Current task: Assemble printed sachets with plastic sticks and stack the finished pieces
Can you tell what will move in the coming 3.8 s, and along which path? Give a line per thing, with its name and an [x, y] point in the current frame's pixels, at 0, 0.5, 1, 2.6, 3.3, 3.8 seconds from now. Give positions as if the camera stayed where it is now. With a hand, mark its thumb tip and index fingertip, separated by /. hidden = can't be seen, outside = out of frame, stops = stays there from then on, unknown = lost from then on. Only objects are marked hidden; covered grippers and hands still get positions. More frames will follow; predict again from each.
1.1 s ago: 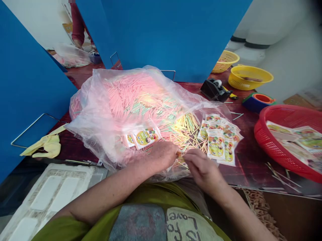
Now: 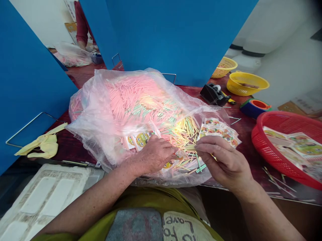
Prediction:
printed sachet: [169, 164] [169, 165] [182, 161] hidden [222, 162] [222, 162]
bunch of yellow plastic sticks: [191, 147] [182, 151] hidden hidden hidden hidden
bunch of yellow plastic sticks: hidden hidden hidden [178, 129] [166, 131] hidden
left hand: [177, 156]/[176, 152] [176, 154]/[175, 153] [178, 159]/[185, 154] unknown
right hand: [199, 155]/[191, 152] [198, 160]/[184, 157] [189, 170]/[196, 139] [176, 144]/[180, 140] [175, 145]/[171, 146] [181, 156]/[176, 151]

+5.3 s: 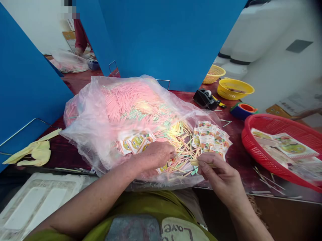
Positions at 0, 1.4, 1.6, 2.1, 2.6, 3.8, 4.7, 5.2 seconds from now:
printed sachet: [165, 165] [166, 164] [164, 165] [166, 165] [171, 168] [216, 144] stops
bunch of yellow plastic sticks: [195, 162] [177, 153] [172, 156] [173, 154] hidden hidden hidden hidden
bunch of yellow plastic sticks: hidden hidden hidden hidden hidden hidden [184, 132] [161, 128]
left hand: [173, 155]/[172, 159] [171, 155]/[171, 157] [170, 157]/[175, 155] [169, 158]/[175, 151] [174, 162]/[181, 147] [176, 170]/[173, 170] [185, 142]/[183, 138] [166, 124]/[168, 127]
right hand: [200, 162]/[197, 164] [190, 159]/[177, 156] [189, 163]/[175, 160] [187, 162]/[173, 157] [184, 164]/[187, 141] [184, 142]/[181, 143] [185, 140]/[187, 143] [182, 140]/[179, 134]

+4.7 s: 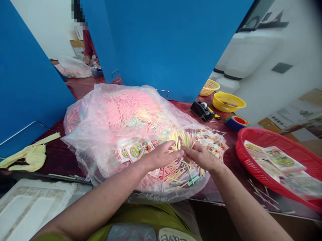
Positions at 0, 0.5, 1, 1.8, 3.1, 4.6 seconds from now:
printed sachet: [145, 160] [145, 160] [145, 160] [145, 160] [161, 168] [160, 167]
bunch of yellow plastic sticks: [181, 142] [160, 138] [171, 148] [179, 170] [192, 165] [184, 148]
left hand: [182, 153]/[181, 148] [165, 134]/[166, 136] [173, 139]/[173, 141] unknown
right hand: [182, 150]/[184, 153] [179, 150]/[177, 144] [185, 137]/[184, 128] [180, 170]/[177, 175] [193, 166]/[191, 163] [191, 155]/[188, 150]

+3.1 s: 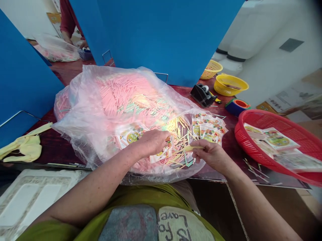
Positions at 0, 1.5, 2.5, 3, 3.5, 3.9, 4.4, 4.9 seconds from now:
printed sachet: [162, 151] [161, 151] [163, 148] [207, 138] [211, 140] stops
bunch of yellow plastic sticks: [192, 148] [185, 130] hidden hidden hidden hidden hidden hidden
bunch of yellow plastic sticks: hidden hidden hidden hidden hidden [174, 127] [174, 123] [159, 127]
left hand: [167, 143]/[164, 143] [167, 141]/[165, 145] [166, 144]/[175, 138] [161, 156]/[160, 155] [161, 157]/[158, 157] [162, 157]/[160, 157] [178, 124]/[177, 128] [162, 118]/[163, 120]
right hand: [193, 149]/[191, 146] [193, 137]/[191, 131] [204, 145]/[198, 121] [206, 136]/[202, 129] [171, 134]/[178, 131] [177, 135]/[178, 137] [169, 136]/[172, 138] [180, 137]/[180, 135]

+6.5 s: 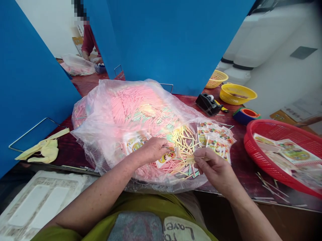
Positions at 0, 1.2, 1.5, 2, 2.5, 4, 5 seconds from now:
printed sachet: [165, 157] [165, 156] [209, 154] [215, 149] stops
bunch of yellow plastic sticks: hidden hidden hidden [179, 132] [178, 135] hidden [193, 164]
left hand: [169, 150]/[165, 154] [169, 153]/[178, 150] unknown
right hand: [193, 159]/[192, 162] [203, 162]/[209, 130] [218, 155]/[216, 143] [178, 131]/[182, 132] [176, 146]/[180, 149] [185, 165]/[180, 168] [201, 168]/[196, 166]

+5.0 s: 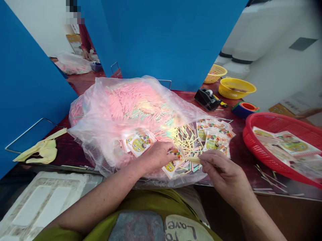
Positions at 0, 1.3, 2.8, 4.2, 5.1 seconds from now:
printed sachet: [173, 163] [174, 163] [214, 148] [217, 141] [217, 141]
bunch of yellow plastic sticks: [194, 159] [183, 153] hidden hidden hidden
left hand: [180, 157]/[176, 155] [172, 155]/[177, 151] [180, 161]/[183, 154] [175, 168]/[172, 169] [179, 134]/[181, 139]
right hand: [202, 162]/[197, 160] [204, 164]/[188, 157] [225, 151]/[223, 136] [192, 147]/[188, 148] [180, 126]/[178, 121]

